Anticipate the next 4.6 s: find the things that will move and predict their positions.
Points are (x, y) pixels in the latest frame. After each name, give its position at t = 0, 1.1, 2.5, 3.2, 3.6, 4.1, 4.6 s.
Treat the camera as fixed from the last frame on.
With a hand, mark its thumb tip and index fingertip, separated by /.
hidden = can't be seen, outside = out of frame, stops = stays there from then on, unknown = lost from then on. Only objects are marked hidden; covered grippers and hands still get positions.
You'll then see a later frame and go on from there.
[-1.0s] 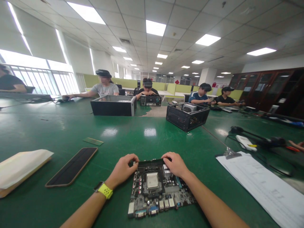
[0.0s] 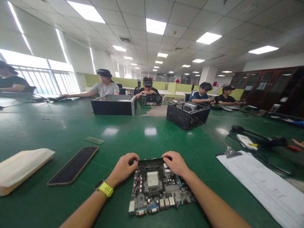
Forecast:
black computer motherboard: (160, 185) (170, 165) (162, 171) (158, 189) stops
left hand: (137, 162)/(139, 162) (136, 154)/(136, 156) (143, 164)/(144, 150) (136, 165)/(139, 164) (137, 164)/(140, 164) (136, 166)/(139, 165) (135, 165)/(138, 165)
right hand: (165, 159)/(161, 159) (145, 180)/(147, 163) (167, 151)/(166, 145) (164, 163)/(161, 162) stops

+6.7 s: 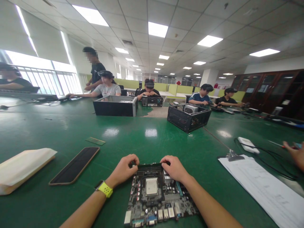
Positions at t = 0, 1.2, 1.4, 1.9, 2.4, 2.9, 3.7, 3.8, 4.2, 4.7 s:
black computer motherboard: (159, 191) (159, 191) (158, 191) (163, 186) (189, 148) (164, 179) (158, 188) stops
left hand: (135, 167)/(138, 167) (136, 166)/(139, 166) (138, 161)/(138, 162) (137, 158)/(137, 160) (138, 159)/(138, 161) (140, 163)/(141, 154) (137, 167)/(142, 161) (137, 164)/(141, 163) (136, 164)/(139, 165) (137, 164)/(138, 166)
right hand: (163, 164)/(160, 165) (163, 163)/(160, 160) (149, 176)/(147, 167) (129, 218)/(133, 195) (175, 154)/(172, 150) (149, 181)/(146, 171) (164, 163)/(162, 162) stops

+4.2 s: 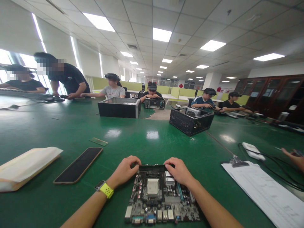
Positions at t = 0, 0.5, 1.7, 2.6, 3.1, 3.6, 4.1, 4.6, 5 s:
black computer motherboard: (160, 192) (160, 192) (160, 192) (187, 150) (179, 165) (160, 186) (161, 193) stops
left hand: (138, 166)/(141, 167) (140, 167)/(140, 168) (139, 162)/(140, 166) (138, 160)/(139, 163) (139, 160)/(140, 162) (142, 170)/(144, 163) (140, 168)/(143, 167) stops
right hand: (167, 165)/(163, 167) (167, 165)/(163, 167) (166, 165)/(164, 164) (171, 159)/(173, 151) (158, 175)/(159, 170) (163, 161)/(162, 155) (165, 166)/(163, 166) stops

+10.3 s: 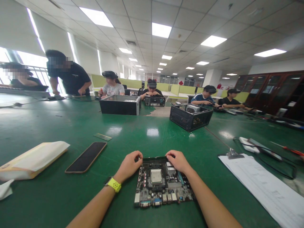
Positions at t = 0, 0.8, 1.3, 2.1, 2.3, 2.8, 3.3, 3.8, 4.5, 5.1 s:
black computer motherboard: (163, 181) (163, 180) (163, 180) (162, 180) (162, 180) (162, 180) (162, 180) (165, 179) (191, 146) (168, 171)
left hand: (141, 160)/(142, 161) (141, 160)/(143, 160) (141, 160)/(143, 161) (141, 159)/(143, 161) (142, 159)/(143, 160) (142, 159)/(143, 161) (142, 155)/(142, 153) (141, 153)/(141, 152) (142, 155)/(142, 154) (146, 162)/(146, 148)
right hand: (168, 156)/(165, 158) (168, 157)/(166, 158) (167, 156)/(166, 158) (167, 157)/(166, 158) (167, 157)/(166, 159) (167, 157)/(166, 159) (156, 161)/(157, 156) (131, 212)/(141, 174) (176, 152)/(177, 147) (157, 159)/(156, 155)

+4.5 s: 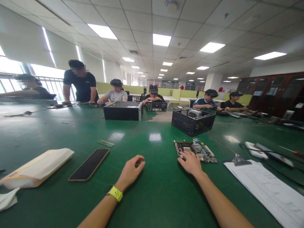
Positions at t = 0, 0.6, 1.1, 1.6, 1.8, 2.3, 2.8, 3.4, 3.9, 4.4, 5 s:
black computer motherboard: (195, 152) (171, 180) (170, 180) (163, 199) stops
left hand: (145, 162)/(145, 161) (149, 170)/(148, 154) (148, 173)/(150, 157) (147, 172)/(148, 171) (144, 175)/(147, 173) (143, 173)/(145, 173) (142, 174)/(145, 174) (140, 174)/(144, 173) stops
right hand: (180, 158)/(180, 153) (160, 166)/(159, 162) (170, 163)/(170, 157) (167, 169)/(163, 168) (167, 169)/(164, 169) (169, 171)/(167, 171) (169, 170)/(165, 170) (171, 171)/(168, 172) stops

